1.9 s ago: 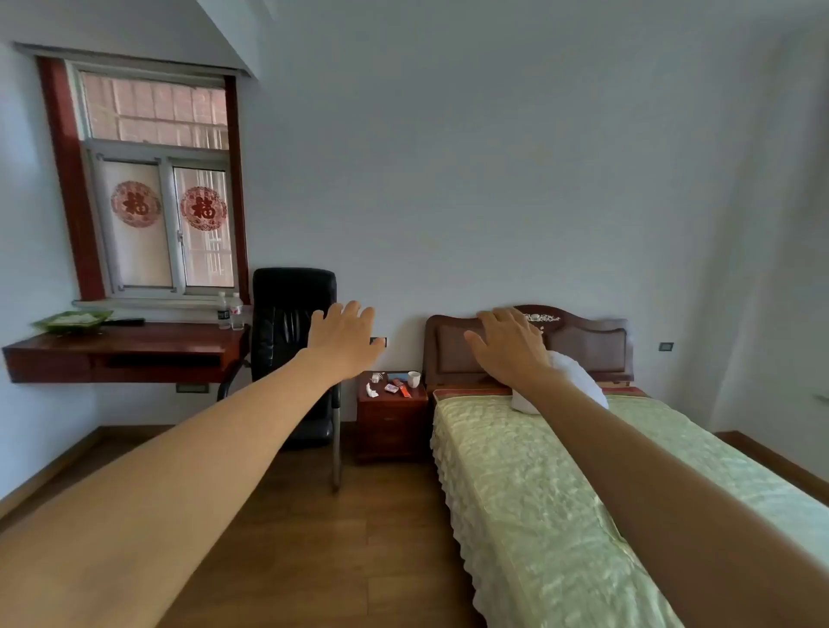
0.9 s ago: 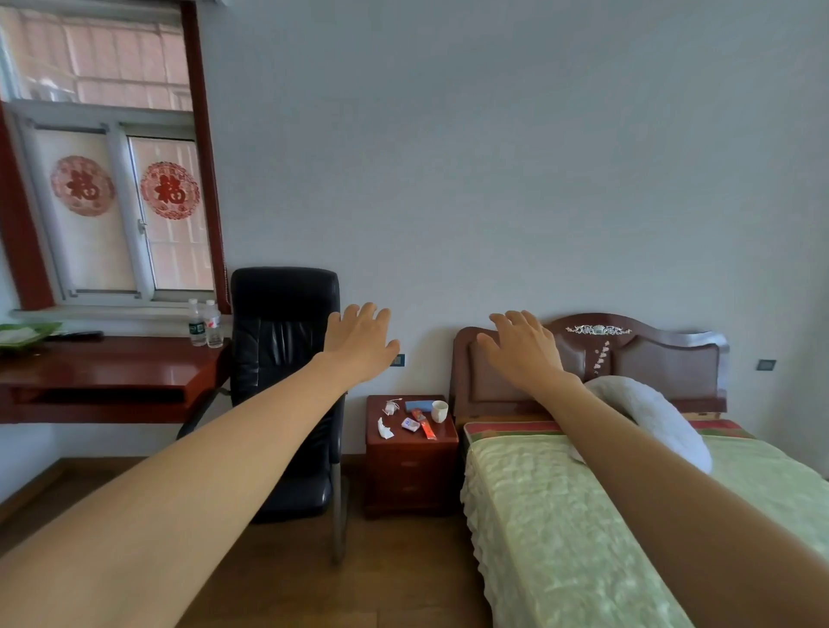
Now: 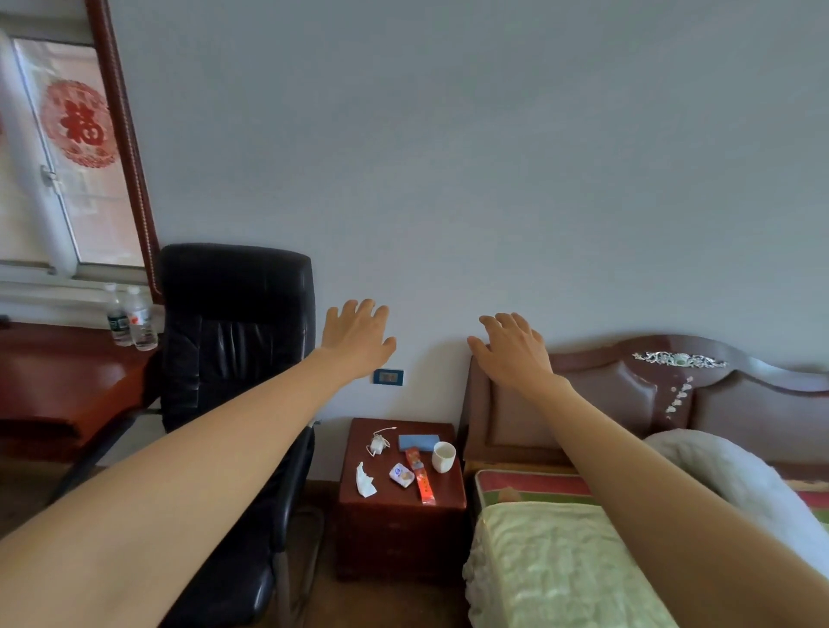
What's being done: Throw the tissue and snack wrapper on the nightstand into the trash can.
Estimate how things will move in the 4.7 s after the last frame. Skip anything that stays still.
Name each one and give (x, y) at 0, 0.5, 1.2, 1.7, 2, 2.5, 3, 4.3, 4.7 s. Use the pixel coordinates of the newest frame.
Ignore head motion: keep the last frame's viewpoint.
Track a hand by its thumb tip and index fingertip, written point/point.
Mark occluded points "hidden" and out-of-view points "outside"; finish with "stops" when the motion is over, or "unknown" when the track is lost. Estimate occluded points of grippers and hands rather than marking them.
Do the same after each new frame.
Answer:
crumpled white tissue: (365, 482) (365, 482) (365, 482) (365, 482) (365, 482) (365, 482) (366, 480) (450, 406) (515, 468)
red snack wrapper: (420, 477) (420, 477) (420, 477) (420, 477) (420, 477) (420, 477) (412, 458) (494, 428) (566, 576)
left hand: (392, 334)/(380, 307) (396, 313)/(389, 295) (393, 358)/(386, 349) (387, 400)/(380, 392) (379, 429)/(375, 420) (373, 468)/(366, 456) (367, 493)/(365, 467) (449, 411)/(458, 398) (516, 478)/(534, 463)
right hand: (475, 335)/(484, 316) (449, 311)/(457, 300) (439, 357)/(441, 353) (430, 397)/(433, 391) (419, 431)/(422, 424) (413, 461)/(422, 453) (412, 456)/(416, 451) (490, 420)/(503, 413) (561, 549)/(592, 558)

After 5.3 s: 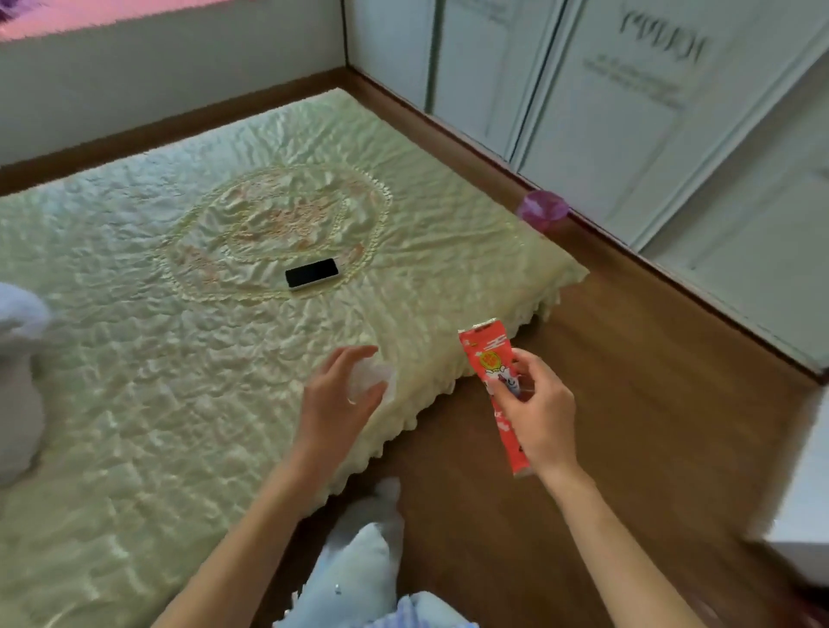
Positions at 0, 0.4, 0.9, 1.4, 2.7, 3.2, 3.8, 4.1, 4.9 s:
crumpled white tissue: (370, 379) (500, 280) (656, 255) (710, 206) (627, 125) (577, 150) (545, 211) stops
red snack wrapper: (499, 388) (617, 325) (774, 301) (823, 220) (686, 92) (619, 115) (580, 173) (575, 180) (551, 195)
left hand: (384, 387)/(377, 352) (513, 283)/(520, 254) (673, 251)/(684, 230) (730, 198)/(739, 180) (647, 108)/(640, 97) (591, 130)/(582, 125) (553, 195)/(546, 192) (550, 196)/(541, 194) (543, 179)/(536, 182)
right hand: (485, 378)/(501, 352) (610, 318)/(635, 304) (766, 297)/(788, 290) (813, 219)/outside (676, 97)/(675, 92) (612, 118)/(611, 116) (574, 174)/(573, 173) (569, 181)/(568, 179) (551, 173)/(545, 171)

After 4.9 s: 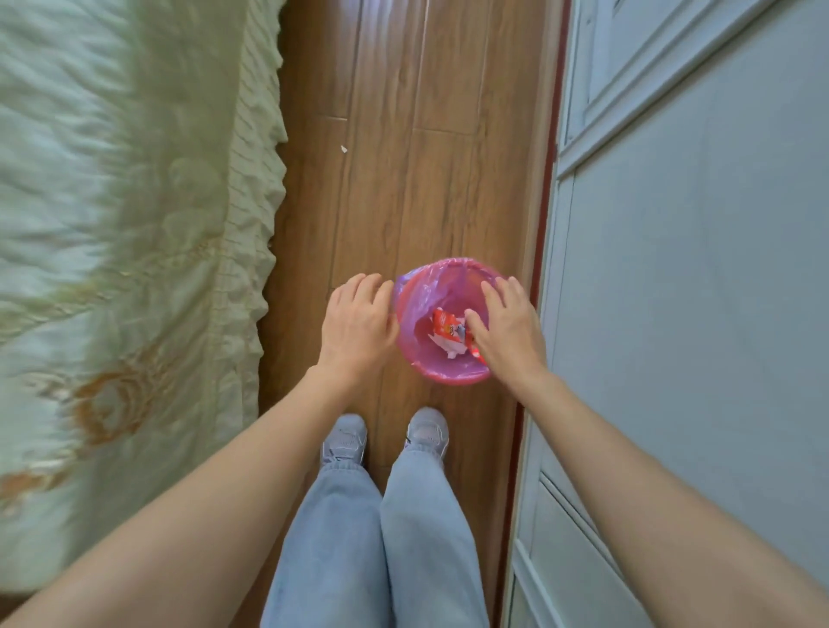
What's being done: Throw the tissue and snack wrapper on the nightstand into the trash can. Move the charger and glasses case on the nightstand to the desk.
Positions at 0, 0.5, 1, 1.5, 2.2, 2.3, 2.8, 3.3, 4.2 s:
left hand: (387, 314)/(383, 294) outside unknown
right hand: (471, 308)/(487, 282) (242, 159)/(306, 38) unknown

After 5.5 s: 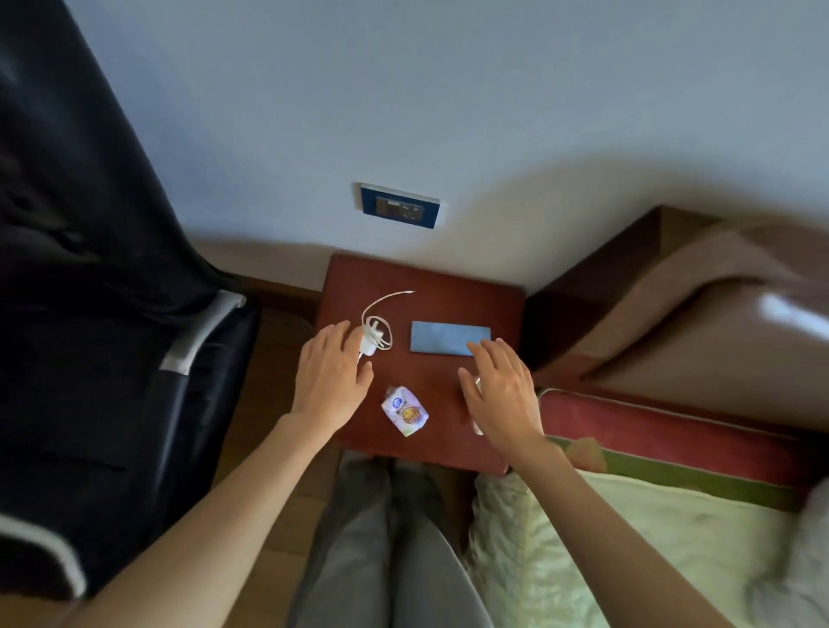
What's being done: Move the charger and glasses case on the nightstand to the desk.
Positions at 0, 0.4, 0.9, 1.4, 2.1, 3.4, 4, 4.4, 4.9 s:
white charger with coiled cable: (370, 338) (370, 338) (373, 339) (357, 331) (300, 344) hidden hidden hidden hidden
blue glasses case: (449, 338) (449, 338) (449, 338) (440, 337) (426, 328) outside hidden hidden hidden
left hand: (365, 366)/(356, 333) (391, 345)/(375, 312) (376, 353)/(374, 322) (357, 345)/(357, 316) (308, 369)/(297, 320) unknown
right hand: (465, 373)/(475, 349) (452, 347)/(461, 334) (437, 352)/(445, 310) (440, 352)/(437, 317) (430, 361)/(441, 306) outside outside outside outside

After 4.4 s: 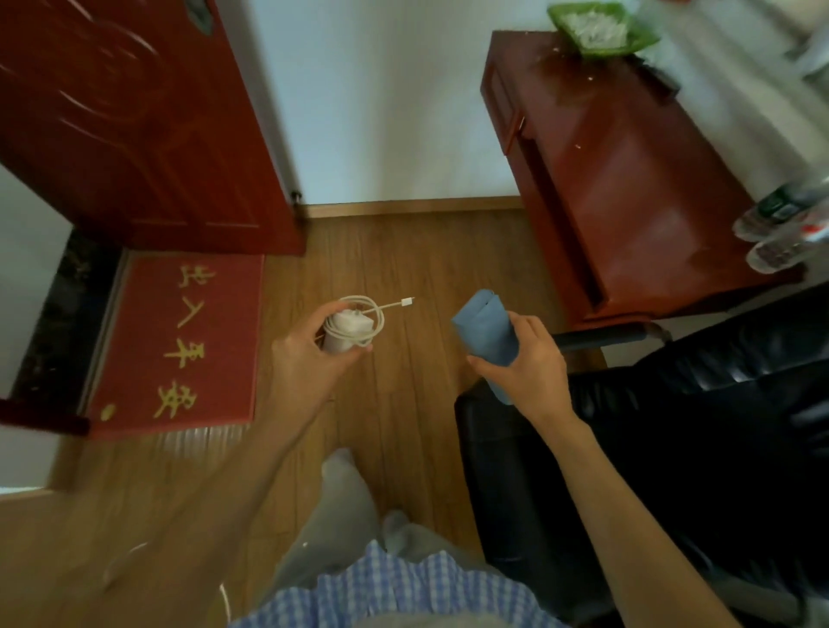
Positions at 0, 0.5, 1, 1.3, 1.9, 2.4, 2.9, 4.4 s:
white charger with coiled cable: (350, 326) (382, 147) (475, 94) (542, 62) (618, 42) (625, 41) (620, 56) (636, 78)
blue glasses case: (488, 334) (492, 201) (563, 165) (607, 138) (653, 121) (669, 106) (667, 111) (672, 113)
left hand: (373, 349)/(354, 305) (392, 167)/(388, 132) (481, 111)/(485, 84) (546, 76)/(552, 53) (616, 55)/(628, 37) (625, 53)/(636, 35) (619, 65)/(627, 51) (633, 87)/(643, 71)
right hand: (471, 358)/(504, 313) (470, 214)/(512, 187) (541, 174)/(582, 160) (586, 145)/(625, 133) (633, 123)/(672, 119) (655, 108)/(687, 103) (655, 114)/(679, 104) (636, 133)/(663, 135)

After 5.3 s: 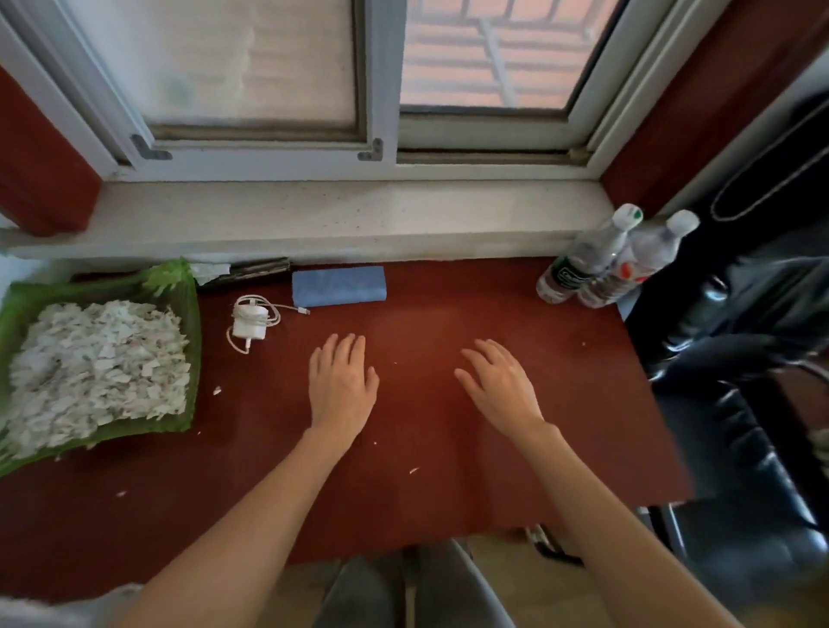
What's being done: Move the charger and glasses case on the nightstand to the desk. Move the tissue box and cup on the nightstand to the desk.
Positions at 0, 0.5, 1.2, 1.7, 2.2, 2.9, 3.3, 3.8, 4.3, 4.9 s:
left hand: (367, 373)/(357, 344) (526, 458)/(520, 421) outside outside outside outside outside outside outside outside
right hand: (460, 368)/(468, 349) (679, 511)/(690, 484) outside outside outside outside outside outside outside outside

